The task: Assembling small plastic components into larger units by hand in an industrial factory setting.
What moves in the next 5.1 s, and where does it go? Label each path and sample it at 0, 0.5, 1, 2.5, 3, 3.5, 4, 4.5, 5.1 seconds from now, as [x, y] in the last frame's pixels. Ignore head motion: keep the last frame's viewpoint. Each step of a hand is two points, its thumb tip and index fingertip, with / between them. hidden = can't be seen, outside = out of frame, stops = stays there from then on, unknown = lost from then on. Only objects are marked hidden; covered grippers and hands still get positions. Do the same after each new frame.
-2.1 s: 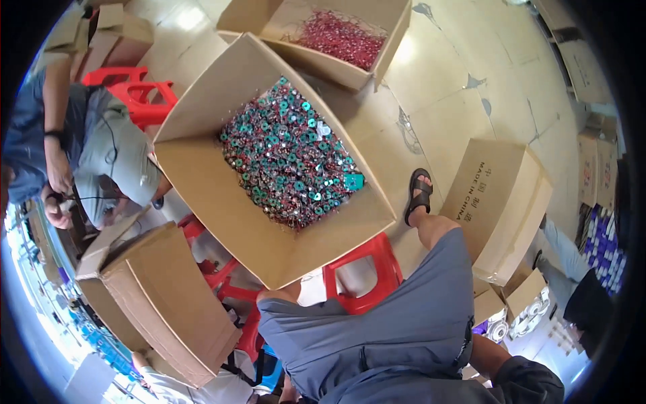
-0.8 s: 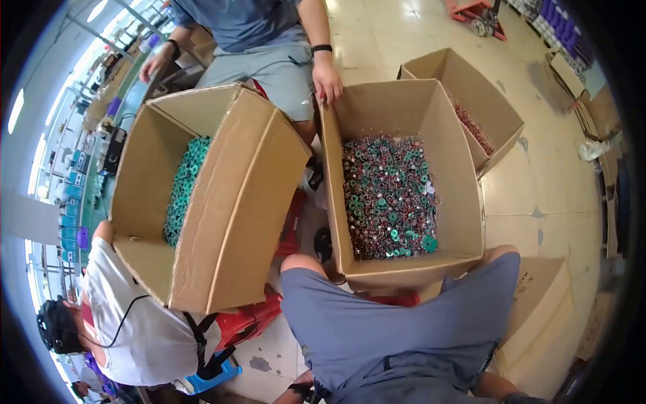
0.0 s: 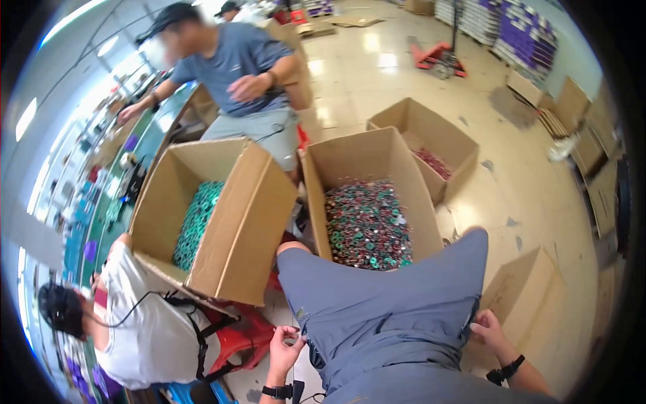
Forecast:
small round green circuit board: hidden hidden hidden hidden [372, 210] [392, 238] [391, 250] [392, 257] [392, 257]
left hand: [300, 337]/[295, 332] [308, 368]/[306, 356] [323, 264]/[320, 255] [339, 260]/[336, 254] [374, 216]/[372, 205] [398, 242]/[390, 238] [394, 254]/[393, 238] [397, 258]/[396, 242] [396, 260]/[394, 246]
right hand: [472, 325]/[479, 321] [460, 372]/[466, 365] [476, 325]/[478, 316] [417, 225]/[419, 224] [393, 208]/[393, 194] [401, 226]/[401, 224] [399, 249]/[401, 247] [399, 259]/[398, 261] [400, 258]/[398, 260]

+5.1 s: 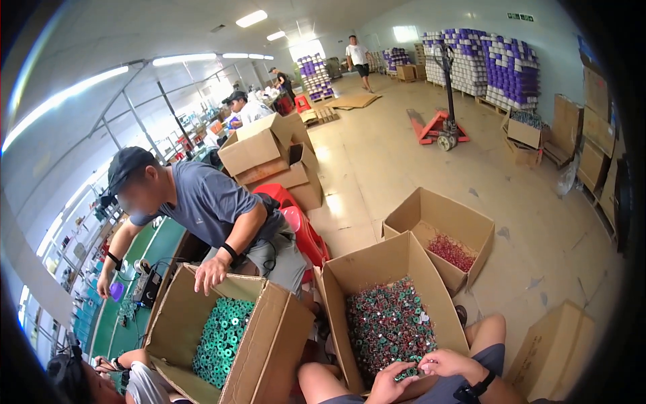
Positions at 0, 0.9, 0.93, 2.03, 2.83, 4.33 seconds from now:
small round green circuit board: [413, 372] [400, 359] [400, 359] [401, 362] [400, 353] [401, 354]
left hand: [417, 378]/[415, 365] [406, 364]/[401, 350] [407, 364]/[401, 350] [404, 366]/[403, 356] [407, 359]/[402, 347] [404, 358]/[399, 346]
right hand: [421, 369]/[419, 370] [409, 356]/[410, 358] [409, 356]/[410, 358] [408, 357]/[410, 356] [410, 349]/[413, 350] [411, 347]/[414, 348]

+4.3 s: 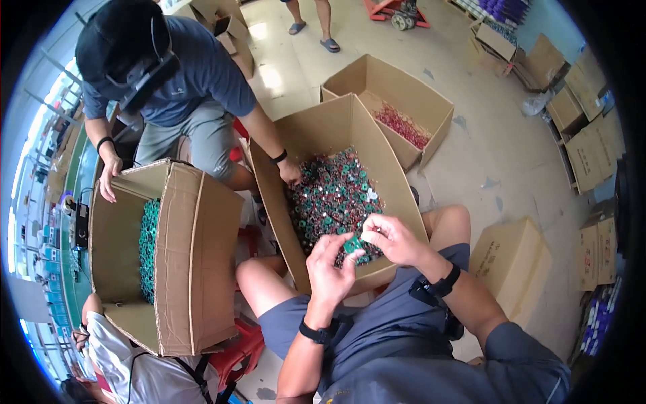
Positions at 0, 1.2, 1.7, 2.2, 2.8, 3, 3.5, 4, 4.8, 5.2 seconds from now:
small round green circuit board: [352, 244] [349, 245] [229, 240] hidden hidden hidden hidden hidden hidden hidden
small round green circuit board: hidden hidden hidden hidden hidden hidden hidden hidden [347, 211] [353, 235]
thin red wire: hidden hidden hidden hidden hidden hidden hidden hidden [358, 207] [369, 235]
left hand: [357, 251]/[350, 234] [354, 251]/[348, 234] [242, 245]/[217, 228] [169, 247]/[166, 251] [167, 162]/[165, 161] [129, 194]/[127, 191] [311, 213]/[311, 206] [329, 231]/[325, 223] [343, 211]/[346, 201] [349, 237]/[348, 225]
right hand: [364, 236]/[369, 237] [359, 236]/[366, 236] [375, 220]/[373, 204] [411, 219]/[407, 206] [415, 157]/[424, 157] [412, 157]/[421, 165] [428, 169]/[432, 171] [394, 262]/[393, 260] [363, 216]/[365, 192] [367, 239]/[370, 231]

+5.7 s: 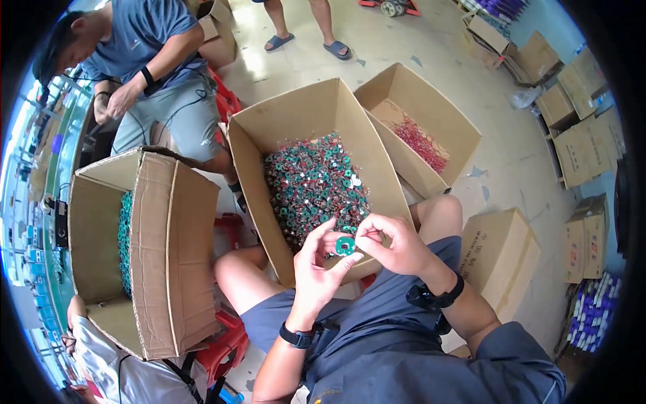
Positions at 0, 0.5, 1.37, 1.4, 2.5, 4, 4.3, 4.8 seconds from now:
small round green circuit board: [345, 245] [347, 247] [337, 245] [338, 241] [330, 236] [326, 237] [328, 242] [323, 243]
thin red wire: [357, 238] hidden hidden hidden hidden hidden hidden [336, 249]
left hand: [357, 257]/[345, 231] [351, 255]/[345, 239] [347, 251]/[336, 236] [347, 251]/[336, 235] [342, 243]/[328, 231] [336, 241]/[322, 230] [336, 243]/[323, 232] [332, 246]/[321, 234]
right hand: [362, 240]/[363, 239] [361, 238]/[365, 239] [353, 232]/[358, 235] [353, 232]/[358, 235] [343, 232]/[350, 234] [340, 228]/[347, 229] [337, 226]/[343, 228] [334, 232]/[338, 235]

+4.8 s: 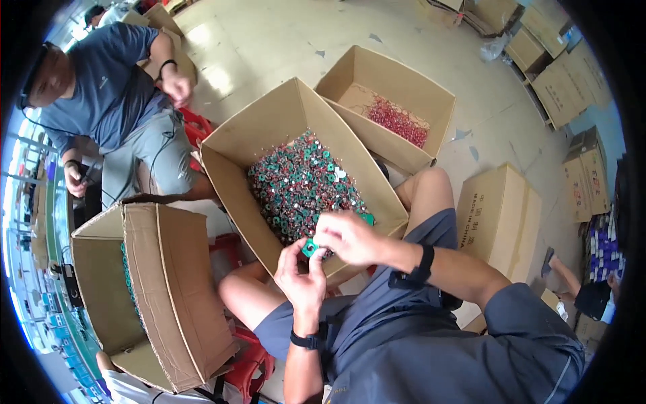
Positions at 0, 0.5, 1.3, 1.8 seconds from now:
small round green circuit board: [311, 247] [289, 245] [138, 307] hidden
left hand: [320, 249]/[307, 240] [296, 251]/[283, 241] [146, 305]/[132, 299] [136, 275]/[134, 277]
right hand: [318, 235]/[323, 236] [335, 202]/[340, 203] [399, 141]/[395, 135] [401, 211]/[393, 193]

